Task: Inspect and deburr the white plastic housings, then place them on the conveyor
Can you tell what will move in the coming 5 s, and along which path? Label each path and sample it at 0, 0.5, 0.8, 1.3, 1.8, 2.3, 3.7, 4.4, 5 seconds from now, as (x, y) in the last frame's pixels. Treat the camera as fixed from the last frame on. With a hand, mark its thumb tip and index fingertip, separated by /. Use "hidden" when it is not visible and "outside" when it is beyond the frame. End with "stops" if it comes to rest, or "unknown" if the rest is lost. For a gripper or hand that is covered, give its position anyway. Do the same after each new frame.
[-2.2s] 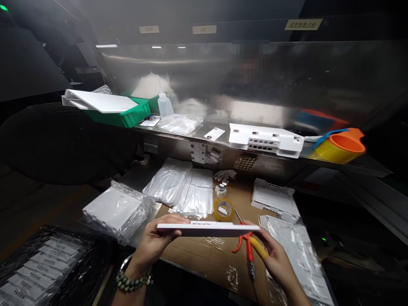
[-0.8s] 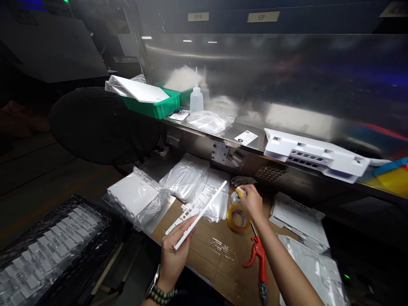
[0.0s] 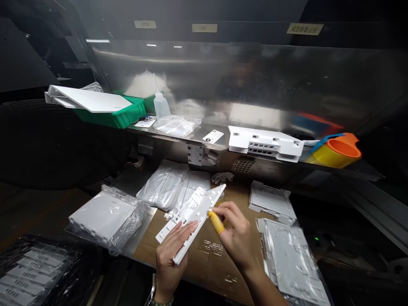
white plastic housing: (193, 218) (196, 222) (194, 219) (188, 213) (182, 210) (183, 212) (172, 231) (179, 245) (193, 227)
small white wiping pad: (210, 212) (237, 190) (275, 190) (213, 217) (157, 274) (128, 291) (242, 224) (237, 205) (214, 220)
left hand: (184, 239)/(197, 226) (188, 241)/(197, 230) (184, 232)/(185, 225) (167, 226)/(151, 198) (158, 197)/(182, 191) (164, 197)/(161, 183) (133, 215)/(157, 197) (139, 234)/(146, 209) (195, 237)/(196, 216)
right hand: (211, 221)/(206, 219) (240, 192)/(236, 191) (272, 196)/(277, 189) (220, 217)/(212, 211) (194, 257)/(185, 248) (172, 267)/(161, 264) (243, 222)/(234, 219) (242, 208)/(234, 203) (216, 223)/(209, 217)

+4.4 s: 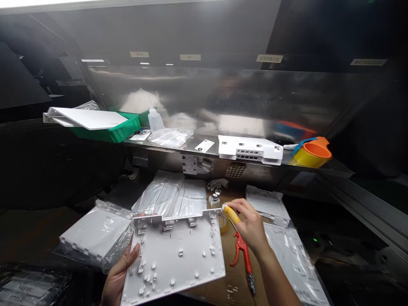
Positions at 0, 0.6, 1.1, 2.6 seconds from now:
white plastic housing: (177, 254) (189, 233) (187, 239) (170, 214)
small white wiping pad: (224, 207) (206, 218) (198, 226) (206, 223)
left hand: (136, 245)/(143, 220) (191, 243)/(191, 222) (190, 244)/(191, 224) (176, 255)/(191, 250)
right hand: (235, 212)/(226, 207) (210, 227)/(203, 222) (210, 227)/(205, 225) (211, 231)/(208, 227)

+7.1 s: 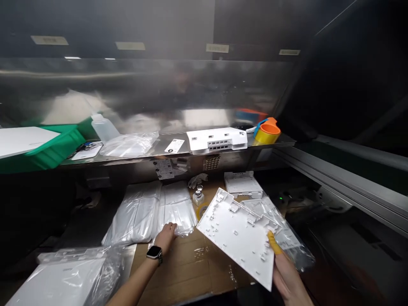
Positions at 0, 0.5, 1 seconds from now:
left hand: (182, 232)/(181, 227) (176, 219)/(175, 216) (180, 218)/(179, 215)

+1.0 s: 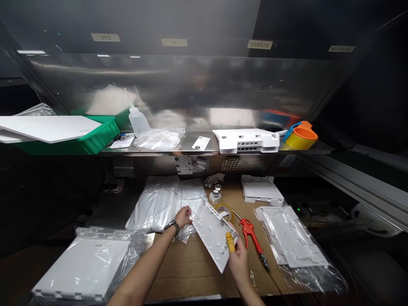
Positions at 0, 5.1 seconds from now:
left hand: (195, 215)/(194, 212) (193, 280)/(170, 231)

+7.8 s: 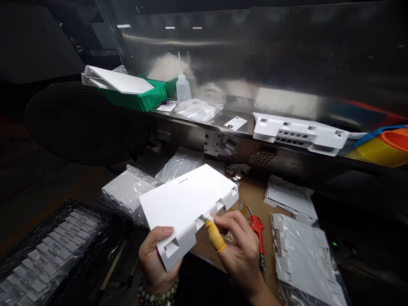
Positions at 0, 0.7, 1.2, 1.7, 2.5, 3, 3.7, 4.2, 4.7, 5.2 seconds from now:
white plastic housing: (188, 208) (204, 225) (225, 221) (230, 221) (217, 216) (202, 205) (195, 202) (193, 210) (193, 231) (200, 230)
small white wiping pad: (208, 218) (269, 205) (287, 213) (300, 216) (271, 213) (184, 251) (266, 210) (250, 221) (249, 191) (243, 197)
left hand: (170, 223)/(166, 202) (150, 248)/(163, 211) (184, 211)/(186, 196) (206, 232)/(208, 228) (187, 198)/(207, 189) (184, 188)/(198, 177) (162, 185)/(185, 173) (165, 192)/(181, 179) (160, 208)/(163, 190) (188, 217)/(187, 194)
right hand: (211, 230)/(206, 225) (270, 208)/(260, 201) (283, 219)/(276, 208) (309, 218)/(282, 216) (273, 221)/(270, 210) (192, 251)/(185, 247) (269, 218)/(266, 211) (259, 224)/(252, 218) (259, 198)/(249, 191) (248, 205)/(242, 198)

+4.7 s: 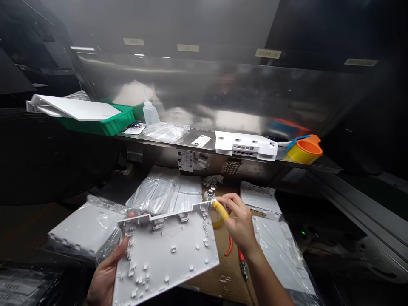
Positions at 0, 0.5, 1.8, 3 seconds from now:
white plastic housing: (167, 255) (173, 252) (184, 258) (230, 242)
small white wiping pad: (214, 201) (211, 208) (210, 217) hidden
clear plastic bag: (188, 192) (188, 192) (188, 192) (182, 200)
left hand: (128, 239)/(131, 217) (160, 241)/(159, 216) (155, 242)/(169, 235) (186, 207)/(186, 205)
right hand: (224, 206)/(215, 201) (217, 214)/(211, 209) (218, 223)/(211, 226) (250, 245)/(248, 246)

